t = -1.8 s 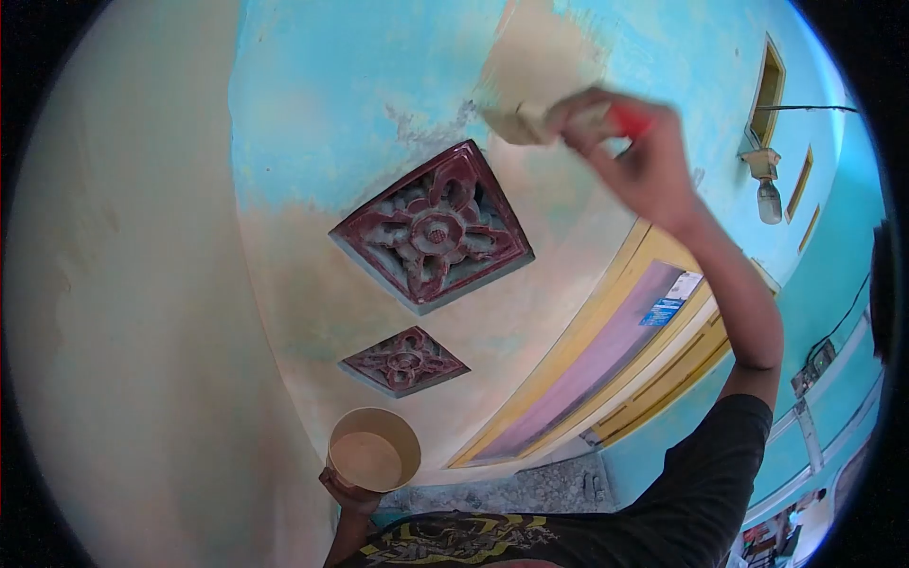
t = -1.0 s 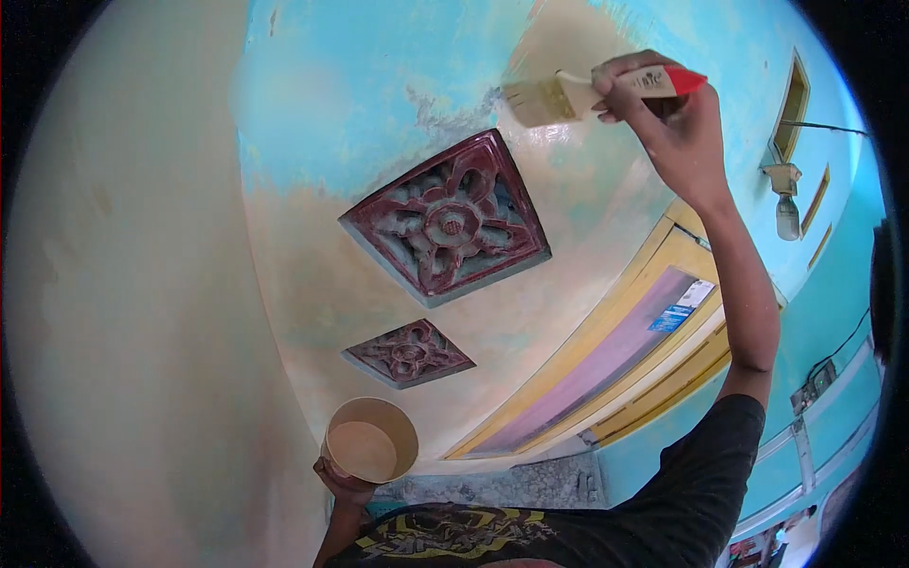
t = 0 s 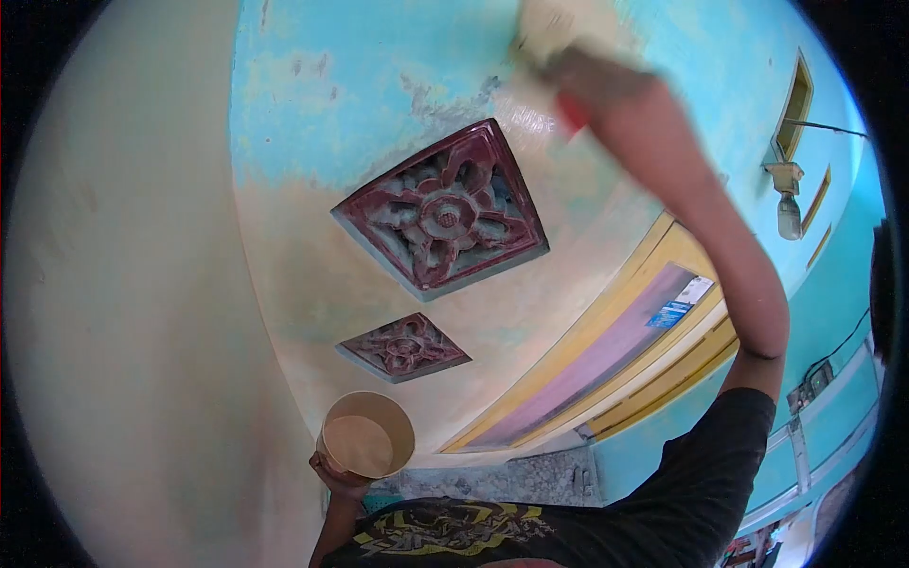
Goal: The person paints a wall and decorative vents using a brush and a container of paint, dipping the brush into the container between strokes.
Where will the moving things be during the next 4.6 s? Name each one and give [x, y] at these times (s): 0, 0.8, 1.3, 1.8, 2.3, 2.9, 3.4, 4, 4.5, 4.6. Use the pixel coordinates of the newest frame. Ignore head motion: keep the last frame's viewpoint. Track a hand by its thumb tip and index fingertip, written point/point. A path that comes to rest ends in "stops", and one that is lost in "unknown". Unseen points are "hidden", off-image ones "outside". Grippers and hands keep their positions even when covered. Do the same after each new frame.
wooden paintbrush with red handle tip: [551, 71] [518, 115] [497, 150] [530, 56] outside [522, 10] [500, 116] [509, 132] [390, 197] [490, 120]
right hand: [574, 101]/[547, 73] [542, 118]/[512, 103] [530, 154]/[511, 149] [542, 83]/[523, 72] [563, 7]/outside outside [521, 114]/[526, 98] [520, 136]/[519, 129] [400, 206]/[386, 197] [503, 122]/[497, 113]

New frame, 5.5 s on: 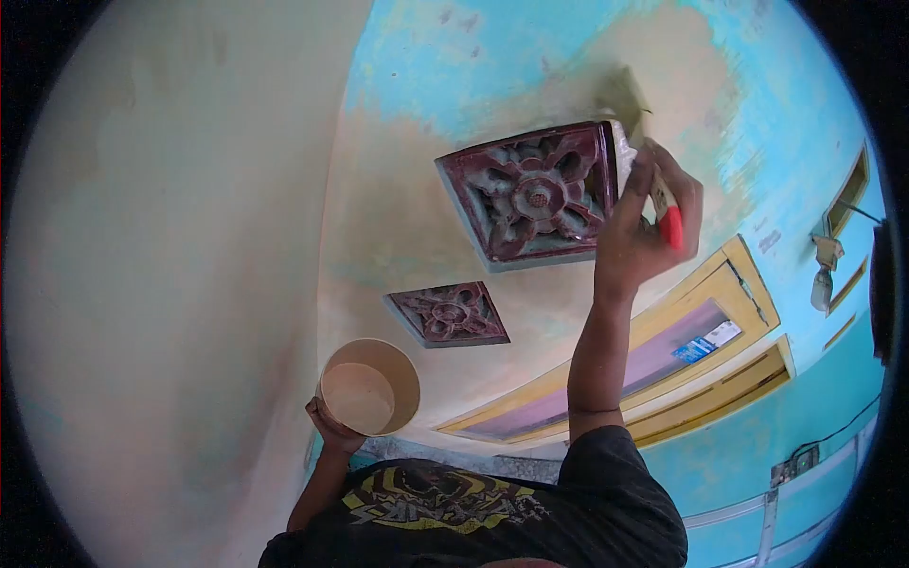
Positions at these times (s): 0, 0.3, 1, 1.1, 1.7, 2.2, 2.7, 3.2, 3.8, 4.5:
wooden paintbrush with red handle tip: [646, 156] [483, 186] [610, 183] [512, 186] [593, 164] [629, 206] [381, 393] [427, 391] [421, 403] [507, 393]
round gold paint container with red label: [368, 388] [367, 383] [378, 389] [377, 389] [370, 387] [368, 387] [375, 395] [380, 395] [395, 405] [429, 409]
left hand: [312, 399]/[343, 372] [314, 395]/[347, 371] [322, 397]/[356, 372] [321, 397]/[355, 372] [313, 399]/[347, 373] [312, 396]/[347, 372] [324, 399]/[359, 379] [335, 401]/[371, 383] [362, 409]/[399, 395] [378, 411]/[419, 393]
right hand: [644, 162]/[645, 148] [498, 207]/[482, 191] [589, 191]/[594, 180] [522, 191]/[517, 181] [595, 173]/[597, 161] [641, 223]/[658, 213] [391, 400]/[390, 389] [428, 403]/[431, 390] [429, 416]/[435, 406] [509, 406]/[511, 388]

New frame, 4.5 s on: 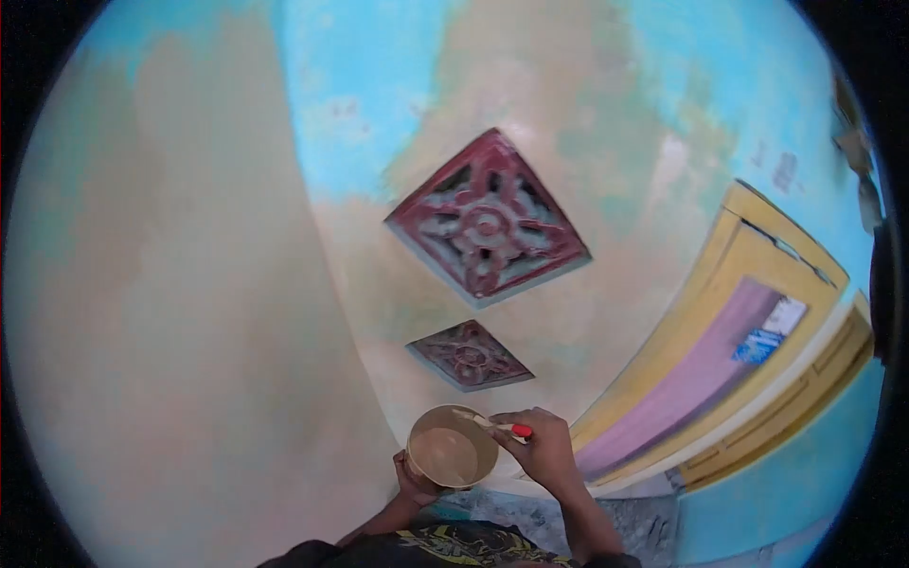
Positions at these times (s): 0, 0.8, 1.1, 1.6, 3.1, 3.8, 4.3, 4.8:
wooden paintbrush with red handle tip: [491, 425] [484, 427] [462, 431] [427, 444] [437, 437] [430, 395] [318, 162] [262, 51]
round gold paint container with red label: [450, 447] [426, 447] [414, 441] [386, 450] [391, 446] [394, 415] [384, 392] [395, 415]
left hand: [397, 447]/[444, 432] [376, 460]/[412, 440] [360, 452]/[400, 431] [336, 465]/[371, 441] [341, 462]/[378, 437] [338, 434]/[375, 408] [327, 419]/[357, 391] [341, 437]/[367, 412]
right hand: [492, 437]/[496, 419] [493, 419]/[498, 422] [473, 416]/[470, 420] [433, 431]/[437, 433] [448, 428]/[446, 432] [431, 394]/[436, 391] [307, 156]/[321, 154] [265, 58]/[273, 49]

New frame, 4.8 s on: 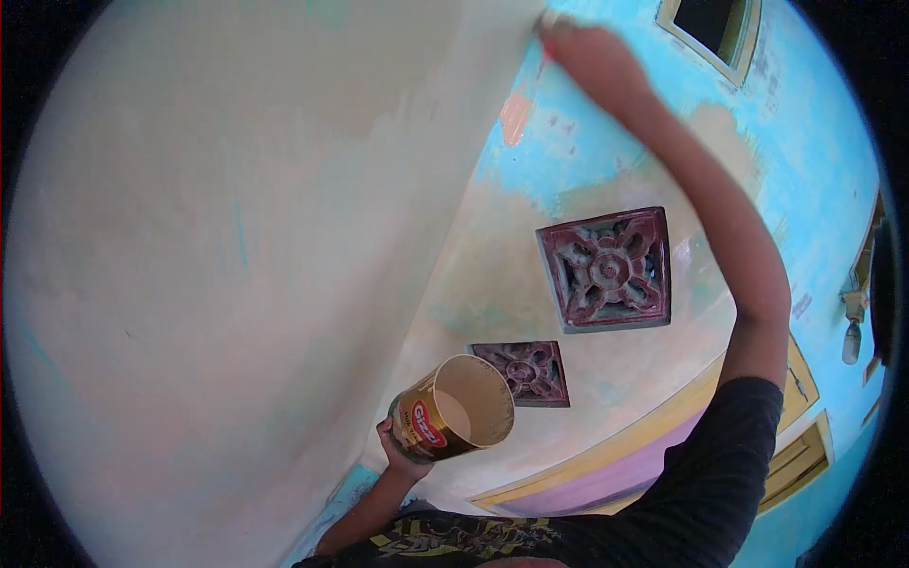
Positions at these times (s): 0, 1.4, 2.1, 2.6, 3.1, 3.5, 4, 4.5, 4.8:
wooden paintbrush with red handle tip: [548, 34] hidden [581, 34] [592, 30] [584, 67] [479, 198] [538, 119] [533, 155] [516, 183]
right hand: [551, 43]/[554, 40] outside/[634, 2] [577, 42]/[579, 40] [583, 33]/[587, 25] [593, 59]/[593, 59] [478, 221]/[476, 212] [530, 104]/[544, 107] [511, 159]/[539, 148] [496, 197]/[516, 186]

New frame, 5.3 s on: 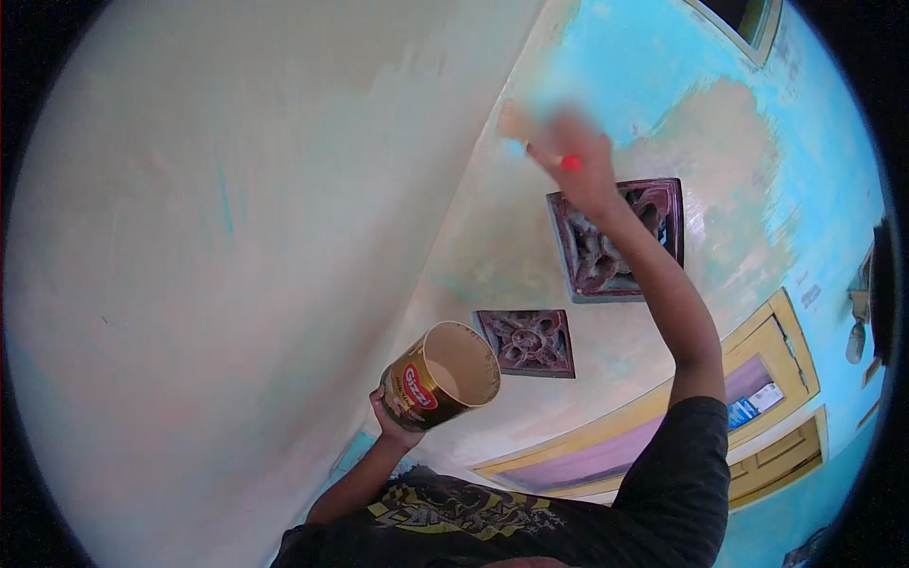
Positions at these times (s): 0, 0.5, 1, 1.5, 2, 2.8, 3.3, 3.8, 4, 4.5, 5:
wooden paintbrush with red handle tip: [540, 141] [541, 138] [495, 203] [514, 206] [476, 378] [501, 368] [516, 364] [518, 362] stops
round gold paint container with red label: [442, 375] [440, 378] [437, 375] [440, 377] [450, 381] [453, 390] [454, 389] [447, 383] [446, 384] [441, 381] [435, 377]
right hand: [523, 149]/[548, 146] [540, 131]/[557, 127] [498, 212]/[484, 192] [518, 215]/[508, 204] [479, 387]/[479, 379] [504, 375]/[505, 361] [508, 372]/[513, 361] [518, 366]/[521, 362] [519, 364]/[524, 359] [517, 360]/[521, 357] [527, 364]/[529, 363]

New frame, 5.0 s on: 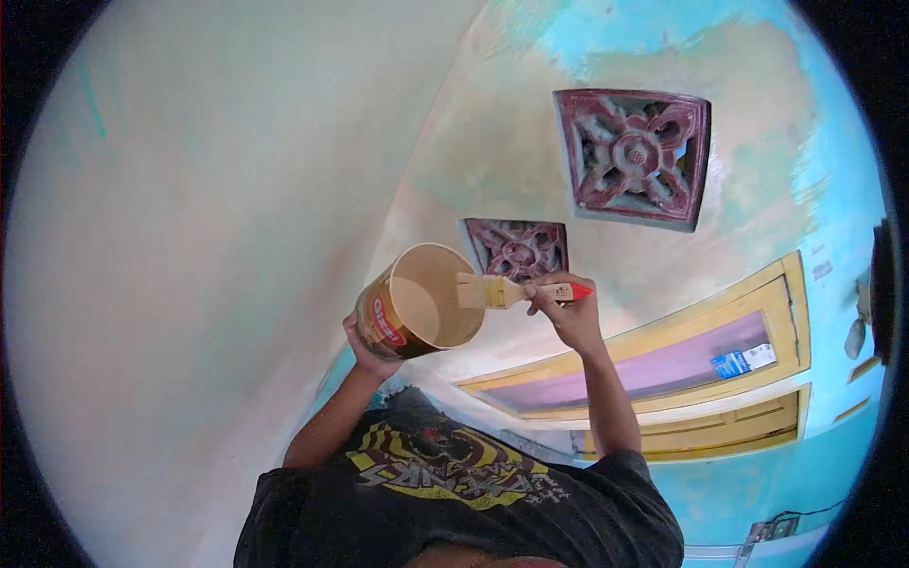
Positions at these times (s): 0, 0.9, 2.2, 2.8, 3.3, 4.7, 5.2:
wooden paintbrush with red handle tip: [523, 293] [526, 286] outside outside outside [678, 5] [627, 72]
right hand: [526, 292]/[528, 291] [528, 286]/[532, 287] [678, 2]/outside outside outside [672, 14]/outside [631, 91]/[615, 65]

